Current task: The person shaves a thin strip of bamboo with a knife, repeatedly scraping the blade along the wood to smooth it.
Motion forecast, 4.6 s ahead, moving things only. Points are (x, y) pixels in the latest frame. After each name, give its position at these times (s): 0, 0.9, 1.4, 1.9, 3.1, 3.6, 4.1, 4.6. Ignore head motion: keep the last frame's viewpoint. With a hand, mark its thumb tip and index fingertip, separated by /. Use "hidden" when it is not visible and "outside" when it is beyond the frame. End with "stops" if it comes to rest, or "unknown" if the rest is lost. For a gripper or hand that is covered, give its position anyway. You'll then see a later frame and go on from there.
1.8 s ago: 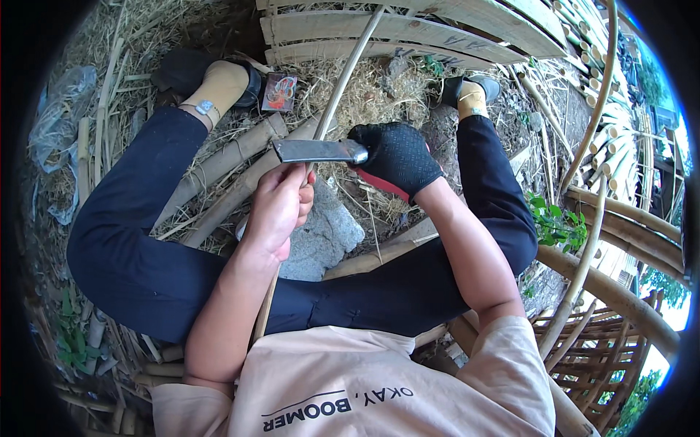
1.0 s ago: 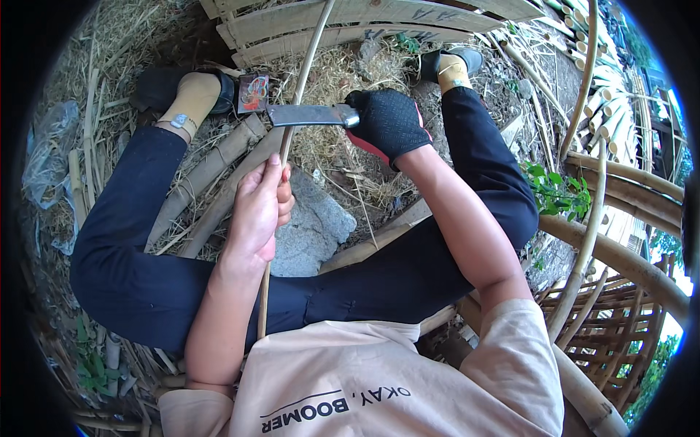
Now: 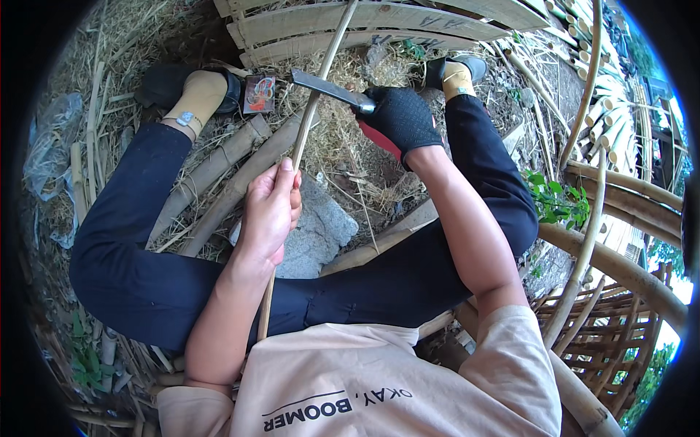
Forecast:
metal-bladed knife: (337, 93) (315, 126) (370, 74) (315, 122) (338, 100) (386, 52) (354, 81) (383, 56)
long thin bamboo strip: (296, 160) (302, 160) (315, 159) (307, 164) (306, 165) (315, 163) (317, 169) (318, 158)
left hand: (288, 159)/(296, 182) (291, 163)/(302, 187) (299, 177)/(309, 203) (298, 171)/(306, 194) (294, 172)/(304, 197) (302, 173)/(311, 197) stops
right hand: (361, 114)/(365, 109) (348, 137)/(350, 123) (385, 97)/(389, 94) (345, 136)/(353, 130) (364, 116)/(367, 110) (392, 81)/(403, 78) (370, 103)/(380, 99) (392, 83)/(402, 82)

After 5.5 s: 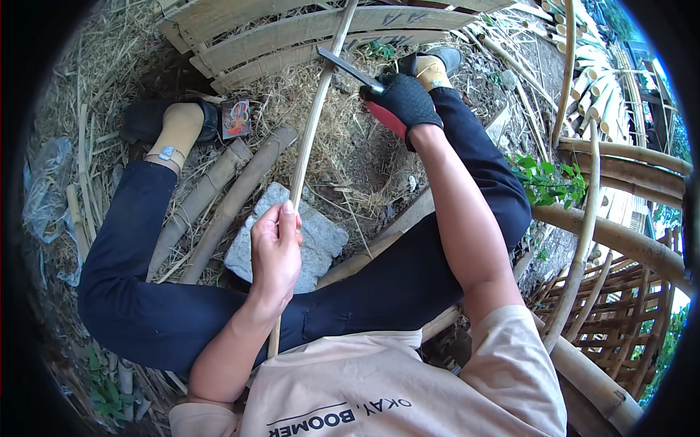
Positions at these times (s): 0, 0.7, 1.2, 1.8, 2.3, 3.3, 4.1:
metal-bladed knife: (354, 71) (314, 126) (306, 124) (353, 69) (295, 134) (305, 112) (354, 65)
long thin bamboo strip: (300, 175) (287, 180) (282, 177) (291, 179) (273, 182) (280, 182) (302, 185)
left hand: (286, 201)/(298, 225) (278, 194)/(292, 218) (275, 192)/(289, 217) (281, 197)/(294, 222) (265, 190)/(277, 212) (272, 191)/(287, 215) (290, 207)/(300, 228)
right hand: (361, 94)/(372, 91) (326, 139)/(335, 127) (335, 127)/(339, 121) (353, 94)/(366, 92) (323, 137)/(328, 128) (333, 126)/(336, 118) (366, 89)/(376, 90)

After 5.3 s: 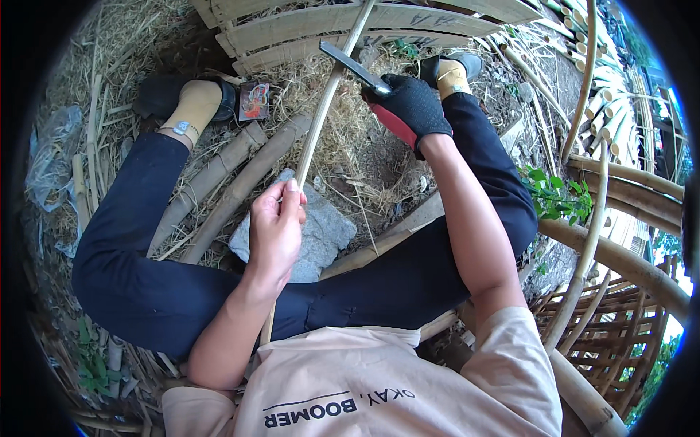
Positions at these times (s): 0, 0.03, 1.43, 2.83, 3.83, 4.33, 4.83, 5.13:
metal-bladed knife: (358, 70) (354, 71) (308, 133) (311, 123) (332, 101) (368, 64) (300, 143) (302, 140)
long thin bamboo strip: (304, 166) (300, 166) (290, 169) (287, 168) (297, 173) (300, 169) (285, 172) (287, 174)
left hand: (290, 180)/(301, 201) (289, 179)/(300, 199) (281, 177)/(293, 200) (280, 180)/(293, 203) (286, 183)/(297, 205) (288, 192)/(299, 215) (279, 175)/(290, 195) (279, 179)/(291, 199)
right hand: (367, 97)/(377, 93) (364, 98)/(375, 93) (346, 139)/(344, 131) (345, 120)/(347, 114) (344, 118)/(354, 111) (376, 93)/(385, 94) (331, 153)/(335, 145) (338, 147)/(336, 137)

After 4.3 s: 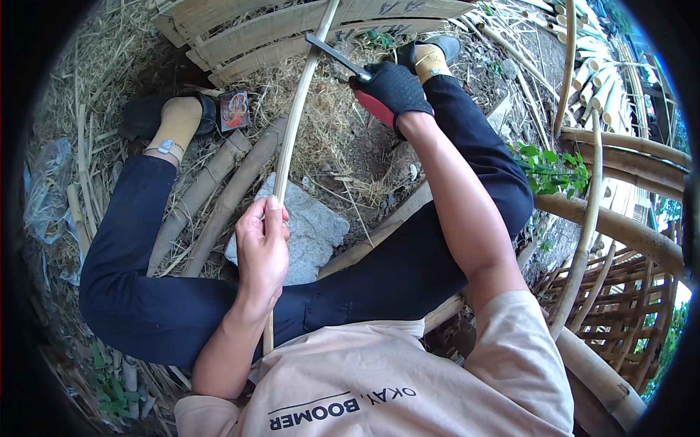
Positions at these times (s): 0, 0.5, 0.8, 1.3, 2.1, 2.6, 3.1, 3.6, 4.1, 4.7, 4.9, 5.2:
metal-bladed knife: (341, 59) (281, 146) (284, 144) (323, 79) (314, 89) (306, 114) (290, 147) (329, 81) (296, 143) (294, 138) (346, 72) (316, 97)
long thin bamboo strip: (282, 173) (268, 177) (270, 178) (276, 168) (276, 170) (280, 171) (274, 176) (280, 173) (279, 175) (272, 176) (282, 176) (278, 177)
left hand: (273, 197)/(286, 218) (262, 181)/(276, 199) (263, 184)/(277, 203) (267, 187)/(280, 206) (269, 187)/(282, 207) (275, 181)/(286, 200) (268, 185)/(281, 207) (274, 184)/(287, 203) (272, 183)/(284, 206) (268, 185)/(282, 205) (274, 188)/(286, 210) (274, 184)/(287, 203)
right hand: (352, 87)/(362, 87) (312, 153)/(317, 144) (319, 145)/(316, 136) (341, 102)/(348, 94) (334, 109)/(341, 104) (326, 127)/(335, 116) (324, 144)/(322, 135) (347, 96)/(354, 90) (328, 146)/(327, 135) (327, 130)/(327, 121) (357, 93)/(364, 90) (333, 115)/(344, 108)

